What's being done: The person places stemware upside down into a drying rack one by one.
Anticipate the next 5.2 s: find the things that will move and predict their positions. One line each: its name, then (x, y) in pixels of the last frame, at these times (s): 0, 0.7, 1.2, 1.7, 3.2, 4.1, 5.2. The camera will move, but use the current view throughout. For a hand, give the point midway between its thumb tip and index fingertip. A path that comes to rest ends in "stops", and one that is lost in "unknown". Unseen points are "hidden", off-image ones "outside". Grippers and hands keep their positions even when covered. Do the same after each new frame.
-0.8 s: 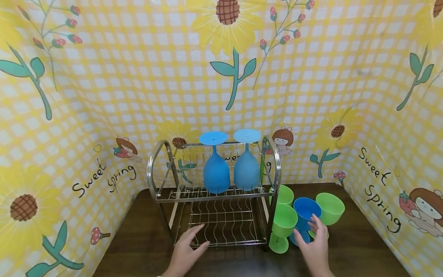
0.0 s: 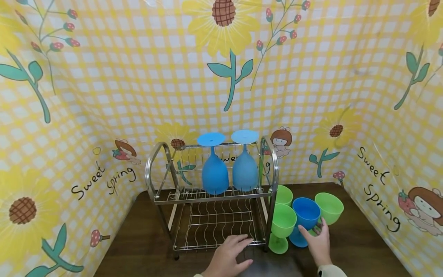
blue plastic goblet: (305, 217) (305, 217) (303, 214) (305, 218) (287, 253) (264, 258) (263, 259)
left hand: (245, 247) (257, 250) (254, 246) (254, 245) (258, 247) (245, 255) (243, 259)
right hand: (304, 219) (299, 219) (296, 216) (300, 218) (281, 250) (252, 260) (245, 273)

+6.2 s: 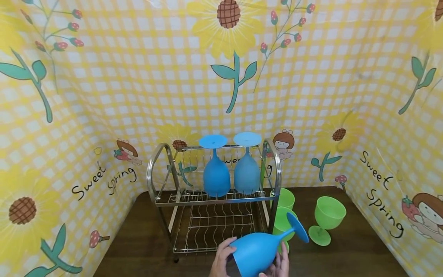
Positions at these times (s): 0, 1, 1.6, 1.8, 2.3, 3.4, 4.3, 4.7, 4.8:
blue plastic goblet: (262, 251) (264, 240) (241, 212) (230, 204) (206, 180) (182, 165) (181, 169) stops
left hand: (231, 261) (221, 236) (150, 211) (142, 211) (150, 205) (155, 212) stops
right hand: (264, 248) (262, 235) (236, 211) (225, 202) (199, 178) (174, 166) (174, 171) stops

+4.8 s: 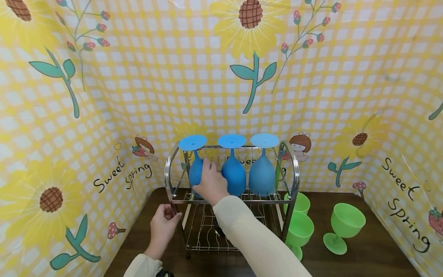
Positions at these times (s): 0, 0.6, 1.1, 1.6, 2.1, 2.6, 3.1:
left hand: (171, 210) (171, 211) (170, 207) (169, 208) (170, 216) (174, 227) (195, 228)
right hand: (192, 170) (193, 165) (201, 175) (229, 215) (266, 226) (298, 224) (300, 227)

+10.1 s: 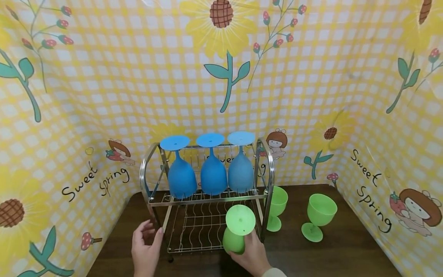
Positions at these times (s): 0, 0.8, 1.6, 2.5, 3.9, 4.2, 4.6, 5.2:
green plastic goblet: (236, 235) (236, 222) (238, 223) stops
left hand: (150, 223) (150, 213) (151, 215) (151, 216) (150, 219) (148, 227) (156, 238) (197, 247)
right hand: (228, 234) (230, 222) (230, 224) (231, 227) (242, 234) (255, 234) (272, 227) (296, 223)

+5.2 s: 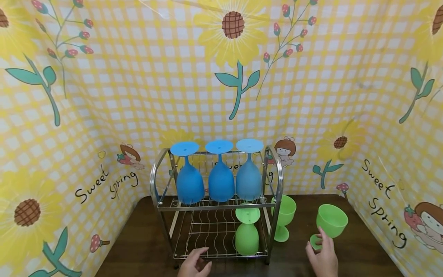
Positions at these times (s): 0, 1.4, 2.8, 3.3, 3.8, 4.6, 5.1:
green plastic goblet: (330, 225) (330, 224) (319, 240) (299, 253) (286, 264) (269, 256) (264, 254)
left hand: (203, 254) (260, 260) (267, 245) (281, 249) (278, 256) (253, 254) (243, 255)
right hand: (305, 233) (327, 221) (311, 235) (289, 251) (272, 256) (265, 259) (268, 251)

